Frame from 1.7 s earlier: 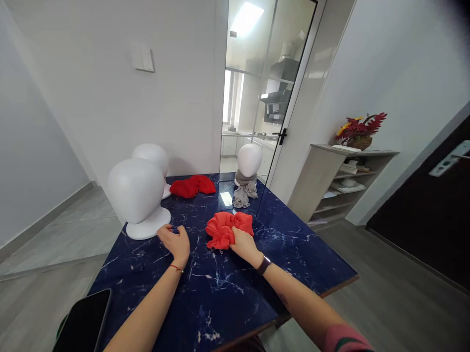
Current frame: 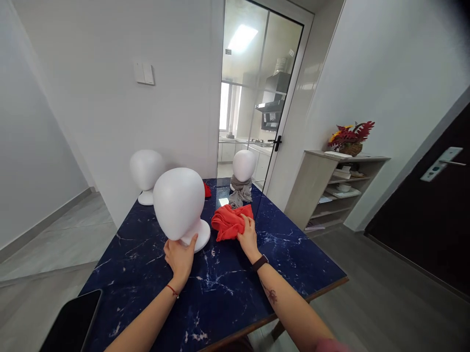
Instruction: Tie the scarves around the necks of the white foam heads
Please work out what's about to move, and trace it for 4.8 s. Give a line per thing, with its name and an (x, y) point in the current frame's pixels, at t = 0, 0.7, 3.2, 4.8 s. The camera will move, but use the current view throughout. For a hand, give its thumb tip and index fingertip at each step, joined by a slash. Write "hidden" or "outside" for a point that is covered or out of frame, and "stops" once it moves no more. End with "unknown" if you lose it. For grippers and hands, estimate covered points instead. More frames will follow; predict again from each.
coral scarf: (231, 221) (236, 225) (221, 299) (199, 248)
right hand: (241, 231)/(240, 216) (259, 224)/(255, 218) (242, 296)/(240, 288) (277, 224)/(268, 219)

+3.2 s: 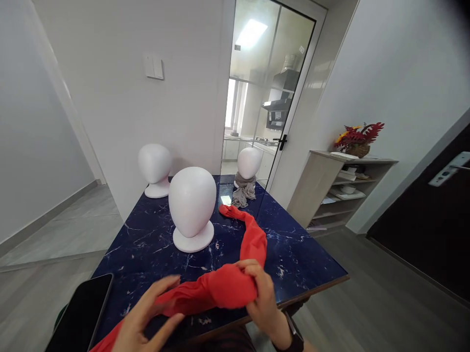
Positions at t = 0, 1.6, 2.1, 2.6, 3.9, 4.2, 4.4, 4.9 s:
coral scarf: (228, 286) (207, 238) (200, 290) (210, 212) (221, 191) (218, 222) (210, 239) (195, 248)
right hand: (247, 284)/(246, 276) (282, 219)/(273, 214) (249, 321)/(234, 303) (268, 191)/(258, 194) (235, 185)/(234, 185) (227, 220)/(228, 218) (212, 238)/(214, 234) (199, 248)/(204, 229)

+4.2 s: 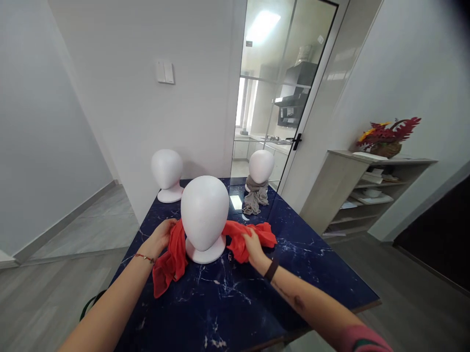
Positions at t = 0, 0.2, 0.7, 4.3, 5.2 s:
coral scarf: (231, 233) (223, 250) (208, 260) (203, 261) (207, 256)
left hand: (181, 226)/(184, 219) (185, 235)/(188, 230) (193, 243)/(185, 234) (195, 247)/(194, 250) (203, 258)/(191, 246)
right hand: (240, 231)/(241, 228) (225, 250)/(226, 245) (212, 259)/(216, 240) (232, 222)/(232, 220) (224, 258)/(233, 244)

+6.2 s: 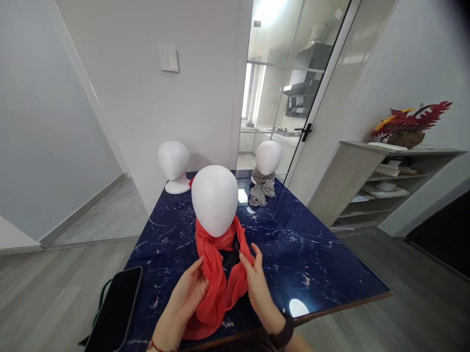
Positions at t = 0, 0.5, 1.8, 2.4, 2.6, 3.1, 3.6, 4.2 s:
coral scarf: (217, 264) (222, 259) (223, 249) (223, 241) (225, 242) (222, 241) (226, 241) (219, 243)
left hand: (208, 258)/(215, 255) (225, 249)/(229, 262) (227, 255)/(224, 244) (225, 249)/(229, 249) (227, 245)/(229, 236) (225, 256)/(234, 245) (229, 256)/(232, 251) (209, 261)/(210, 266)
right hand: (241, 254)/(248, 243) (233, 263)/(220, 265) (229, 250)/(225, 245) (235, 223)/(227, 226) (233, 227)/(228, 231) (242, 228)/(244, 225) (243, 229)/(243, 228) (249, 204)/(253, 201)

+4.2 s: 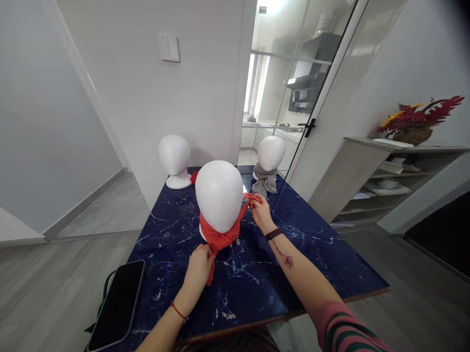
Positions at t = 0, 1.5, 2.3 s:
coral scarf: (221, 238) (231, 250) (230, 249)
left hand: (211, 255)/(212, 260) (221, 249)/(223, 248) (202, 238)/(204, 232)
right hand: (251, 200)/(255, 196) (242, 244)/(240, 238) (236, 238)/(229, 231)

